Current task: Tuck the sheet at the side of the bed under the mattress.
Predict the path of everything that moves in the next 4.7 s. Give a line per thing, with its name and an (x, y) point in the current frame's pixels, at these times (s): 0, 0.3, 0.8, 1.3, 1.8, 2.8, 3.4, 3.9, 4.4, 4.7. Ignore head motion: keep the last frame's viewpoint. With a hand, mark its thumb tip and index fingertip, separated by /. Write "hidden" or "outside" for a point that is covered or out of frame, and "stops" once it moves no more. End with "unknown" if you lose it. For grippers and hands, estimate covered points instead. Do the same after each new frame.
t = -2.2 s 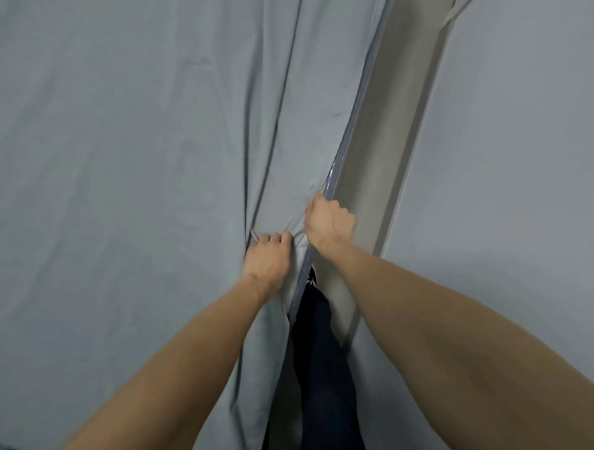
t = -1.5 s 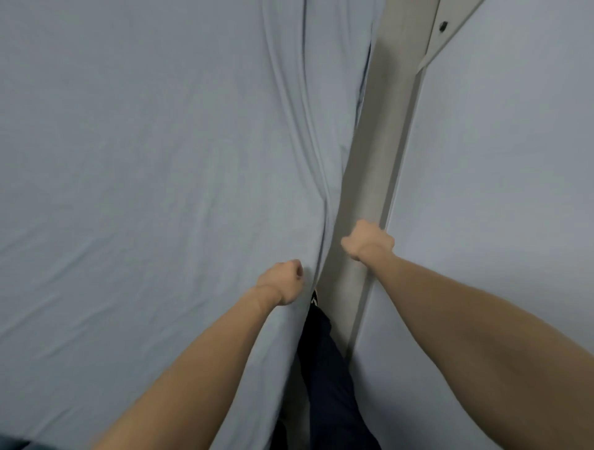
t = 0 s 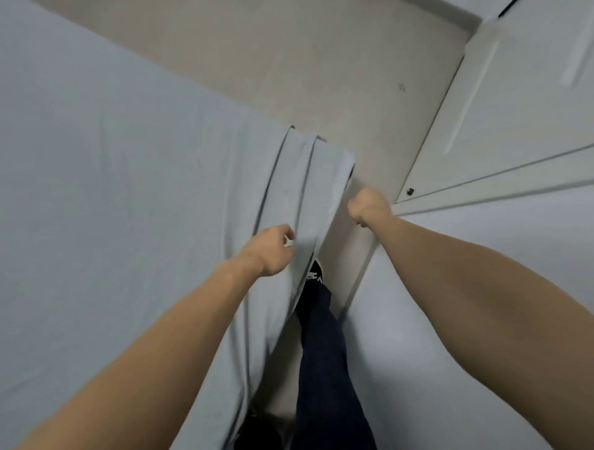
gray bed sheet: (130, 218) (183, 183) (181, 171) outside stops
left hand: (290, 244)/(291, 235) (308, 189)/(308, 185) (297, 189)/(295, 185) (245, 155)/(242, 142) (168, 80)/(158, 70) outside outside outside outside outside
right hand: (353, 206)/(352, 215) (343, 169)/(352, 176) (395, 195)/(407, 197) (323, 151)/(322, 147) (250, 1)/(247, 14) outside outside outside outside outside

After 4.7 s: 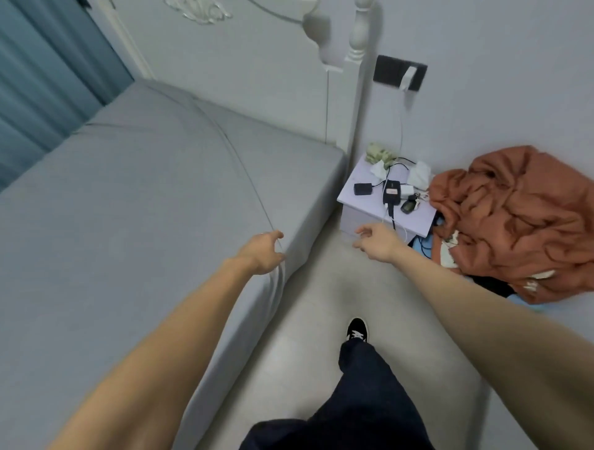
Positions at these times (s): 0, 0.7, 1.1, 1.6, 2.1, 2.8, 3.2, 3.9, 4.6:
gray bed sheet: (130, 237) (130, 237) (283, 183) (285, 181) (288, 172) (288, 178) (291, 176) (261, 176) (260, 166)
left hand: (282, 255)/(280, 234) (308, 176)/(306, 168) (316, 159)/(309, 146) (309, 144)/(301, 136) (307, 143)/(304, 136) (331, 155)/(330, 145) (329, 150)/(325, 146) (282, 159)/(270, 147) (257, 122)/(248, 119)
right hand: (353, 246)/(355, 236) (334, 170)/(334, 172) (317, 161)/(319, 152) (308, 148)/(310, 139) (317, 151)/(315, 148) (349, 158)/(347, 161) (349, 154)/(349, 152) (280, 151)/(278, 139) (273, 140)/(271, 135)

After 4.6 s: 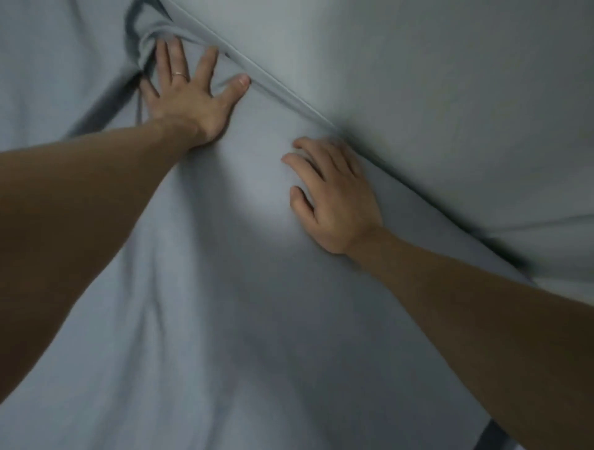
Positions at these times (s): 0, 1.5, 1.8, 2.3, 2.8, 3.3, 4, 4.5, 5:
gray bed sheet: (232, 269) (126, 267) (118, 231) (146, 196) (137, 171) (167, 207) (126, 188) (110, 184) (63, 184)
left hand: (247, 82)/(213, 52) (114, 173)/(85, 136) (90, 72)/(83, 65) outside outside (102, 59)/(80, 26) (66, 21)/outside (44, 46)/(16, 15) (3, 71)/outside
right hand: (297, 186)/(291, 158) (146, 176)/(144, 144) (132, 106)/(128, 81) (116, 84)/(118, 62) (108, 78)/(110, 47) (121, 63)/(119, 36) (72, 41)/outside (57, 50)/(46, 10) (71, 49)/(59, 19)

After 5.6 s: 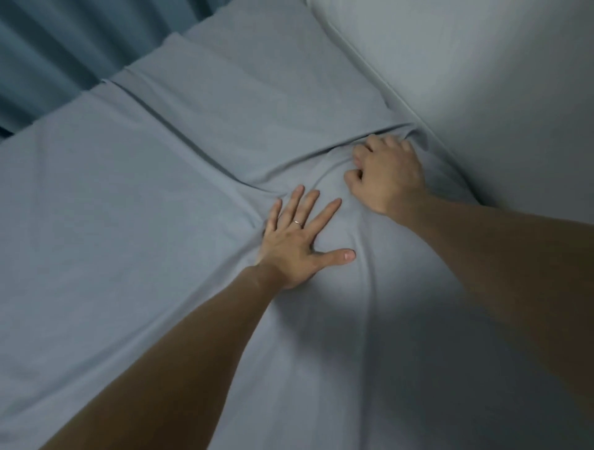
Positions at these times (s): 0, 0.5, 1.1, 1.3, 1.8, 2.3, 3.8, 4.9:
gray bed sheet: (241, 241) (249, 179) (304, 179) (313, 180) (287, 173) (265, 168) (263, 184) (311, 274)
left hand: (352, 253)/(338, 198) (333, 170)/(325, 159) (365, 70)/(351, 61) (365, 65)/(350, 59) (330, 88)/(321, 60) (266, 85)/(263, 65) (359, 99)/(357, 72) (337, 161)/(322, 132)
right hand: (355, 172)/(362, 164) (360, 175)/(364, 159) (357, 172)/(360, 147) (354, 164)/(361, 141) (345, 166)/(356, 137) (345, 166)/(355, 136) (346, 167)/(356, 136) (433, 253)/(438, 207)

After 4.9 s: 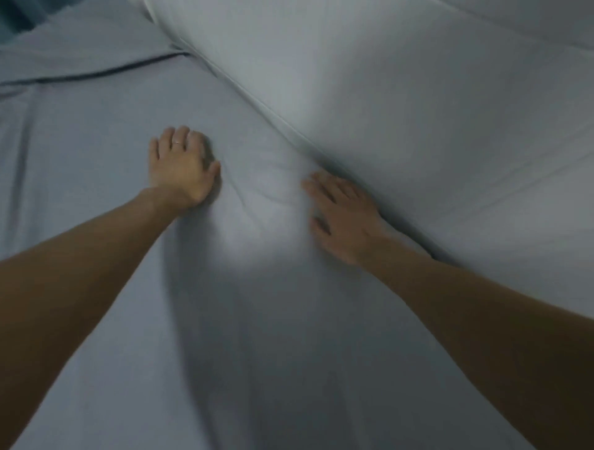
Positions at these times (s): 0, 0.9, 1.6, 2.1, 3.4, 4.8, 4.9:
gray bed sheet: (223, 269) outside stops
left hand: (220, 162)/(199, 138) (385, 276)/(368, 252) unknown
right hand: (314, 220)/(309, 184) (440, 334)/(433, 281) unknown

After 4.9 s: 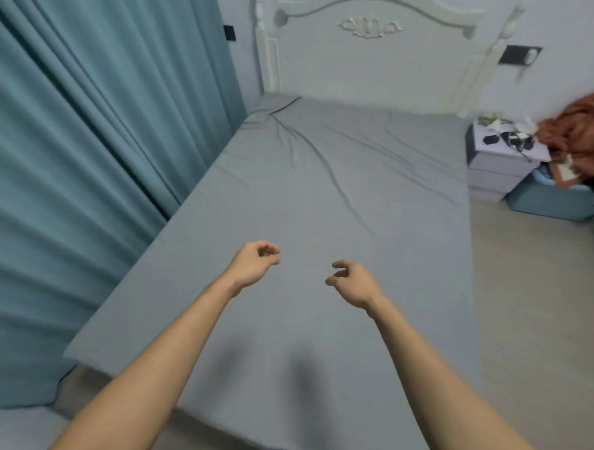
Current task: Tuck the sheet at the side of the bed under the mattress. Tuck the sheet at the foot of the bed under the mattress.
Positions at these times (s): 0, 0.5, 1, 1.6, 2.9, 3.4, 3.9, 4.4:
left hand: (278, 260)/(279, 256) (110, 264)/(113, 261) (49, 220)/(55, 217) (49, 193)/(57, 189) (147, 94)/(154, 93) (203, 87)/(208, 87) (228, 67)/(230, 67) (255, 80)/(254, 83)
right hand: (328, 282)/(334, 267) (156, 251)/(166, 240) (72, 217)/(90, 211) (69, 195)/(89, 193) (150, 93)/(166, 94) (201, 84)/(214, 89) (234, 65)/(244, 69) (255, 73)/(262, 78)

